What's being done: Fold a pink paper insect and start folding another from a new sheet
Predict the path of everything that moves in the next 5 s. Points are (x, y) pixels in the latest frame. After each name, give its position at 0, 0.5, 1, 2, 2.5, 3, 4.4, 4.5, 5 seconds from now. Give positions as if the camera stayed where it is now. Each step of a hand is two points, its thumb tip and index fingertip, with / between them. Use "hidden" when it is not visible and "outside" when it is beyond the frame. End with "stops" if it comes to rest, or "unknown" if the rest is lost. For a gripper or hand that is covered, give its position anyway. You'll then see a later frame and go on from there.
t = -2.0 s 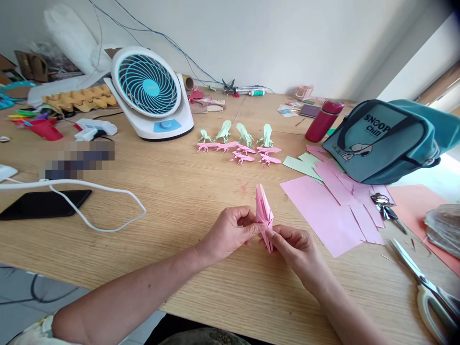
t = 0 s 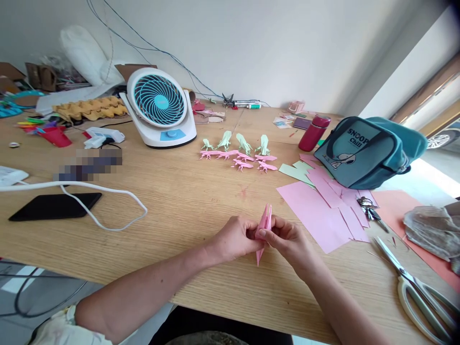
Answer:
pink folded paper insect: (264, 228) (265, 230) (270, 226) (269, 226) (269, 228) (269, 227) (272, 271) (275, 271) (276, 270)
left hand: (272, 245)/(259, 248) (270, 226)/(260, 236) (268, 227)/(263, 234) (269, 229)/(257, 235) (274, 230)/(257, 235) (271, 229)/(255, 234) (268, 282)/(283, 275) (266, 280)/(282, 274) (265, 283)/(273, 276)
right hand: (259, 233)/(263, 236) (270, 224)/(267, 229) (265, 230)/(267, 233) (267, 226)/(265, 231) (273, 225)/(270, 228) (283, 221)/(270, 222) (284, 267)/(282, 269) (293, 267)/(289, 265) (289, 276)/(290, 280)

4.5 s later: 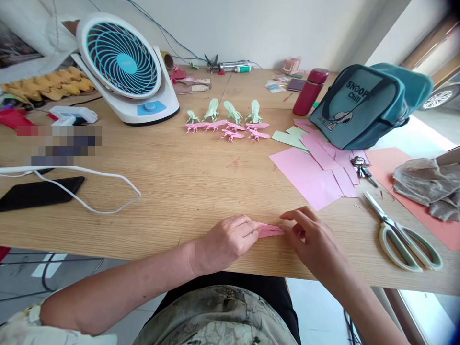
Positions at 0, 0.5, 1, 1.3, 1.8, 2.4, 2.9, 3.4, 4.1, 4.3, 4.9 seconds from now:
pink folded paper insect: (267, 230) (268, 230) (268, 231) (269, 231) (264, 229) (265, 221) (263, 222) (263, 220) (266, 217) stops
left hand: (257, 238)/(273, 232) (257, 240)/(264, 235) (251, 243)/(265, 233) (251, 246)/(264, 236) (254, 239)/(264, 235) (258, 235)/(264, 231) (260, 231)/(266, 229) (260, 229)/(263, 233) (261, 230)/(265, 231) (261, 230)/(266, 231) (263, 229)/(271, 223)
right hand: (283, 225)/(280, 224) (280, 234)/(281, 236) (282, 238)/(285, 240) (281, 237)/(287, 241) (272, 234)/(278, 241) (274, 218)/(273, 225) (274, 219)/(273, 227) (272, 218)/(271, 227) (281, 229)/(276, 237) (282, 233)/(275, 238) (286, 242)/(267, 229)

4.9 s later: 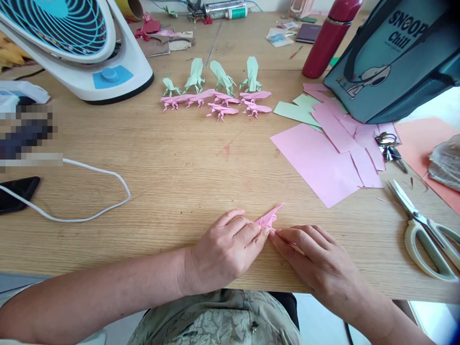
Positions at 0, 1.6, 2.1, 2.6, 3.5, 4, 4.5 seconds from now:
pink folded paper insect: (267, 219) (270, 220) (269, 227) (264, 221) (269, 248) (269, 250) (271, 244)
left hand: (261, 238)/(271, 230) (262, 245)/(271, 233) (260, 244)/(270, 232) (276, 267)/(267, 233) (259, 240)/(252, 241) (260, 245)/(260, 238) (261, 240)/(259, 238)
right hand: (289, 253)/(267, 236) (283, 260)/(272, 236) unknown

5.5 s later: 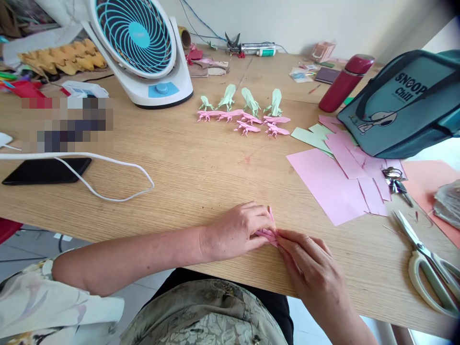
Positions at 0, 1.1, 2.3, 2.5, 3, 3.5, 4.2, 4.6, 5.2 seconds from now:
left hand: (274, 241)/(275, 239) (271, 233)/(268, 235) (266, 237)/(270, 243) (269, 237)/(272, 243) (271, 240)/(272, 246) (274, 249)/(276, 246) (280, 289)/(274, 247) (272, 298)/(276, 249) (268, 284)/(271, 253)
right hand: (287, 250)/(272, 238) (287, 243)/(274, 241) (285, 242)/(272, 234) (285, 242)/(273, 234) (287, 241)/(275, 234) (288, 241)/(273, 233) (287, 242)/(273, 233) (288, 248)/(271, 237) (294, 258)/(270, 239)

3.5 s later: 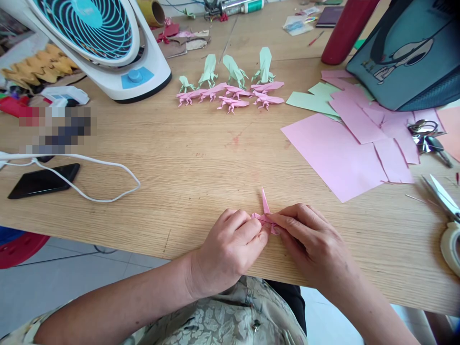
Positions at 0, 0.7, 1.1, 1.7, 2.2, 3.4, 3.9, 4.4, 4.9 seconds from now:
pink folded paper insect: (267, 219) (266, 222) (265, 221) (262, 218) (262, 220) (264, 221) (262, 221) (262, 220) (258, 224)
left hand: (264, 237)/(269, 233) (272, 279)/(268, 234) (266, 288)/(270, 235) (259, 275)/(264, 241) (255, 284)/(269, 244) (259, 231)/(259, 231) (257, 238)/(263, 232) (247, 257)/(261, 228) (238, 299)/(254, 238)
right hand: (282, 226)/(264, 219) (281, 228)/(263, 219) (281, 234)/(262, 224) (287, 245)/(260, 226) (288, 242)/(264, 225) (284, 240)/(259, 223) (284, 242)/(258, 222) (284, 243)/(258, 222) (269, 251)/(259, 227)

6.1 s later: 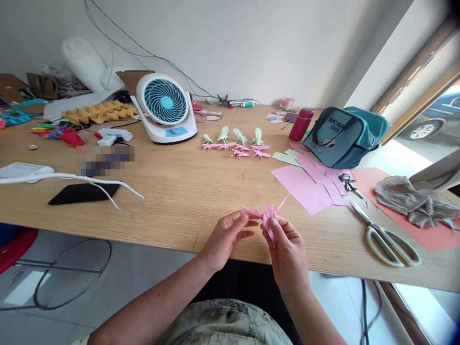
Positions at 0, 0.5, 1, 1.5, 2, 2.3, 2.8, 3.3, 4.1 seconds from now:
pink folded paper insect: (270, 218) (261, 202) (267, 197) (270, 195) (271, 196) (269, 195) (265, 195) (264, 197) (262, 193)
left hand: (248, 213)/(261, 217) (261, 202)/(261, 203) (269, 199)/(267, 199) (274, 195)/(269, 194) (280, 192)/(277, 202) (277, 193)/(274, 197) (275, 196)/(269, 203) (274, 194)/(268, 203) (270, 190)/(269, 191)
right hand: (272, 219)/(268, 219) (262, 208)/(260, 205) (269, 199)/(269, 201) (271, 199)/(271, 201) (271, 202)/(271, 200) (273, 197)/(272, 200) (270, 197)/(268, 201) (268, 200)/(273, 202) (267, 199)/(268, 204)

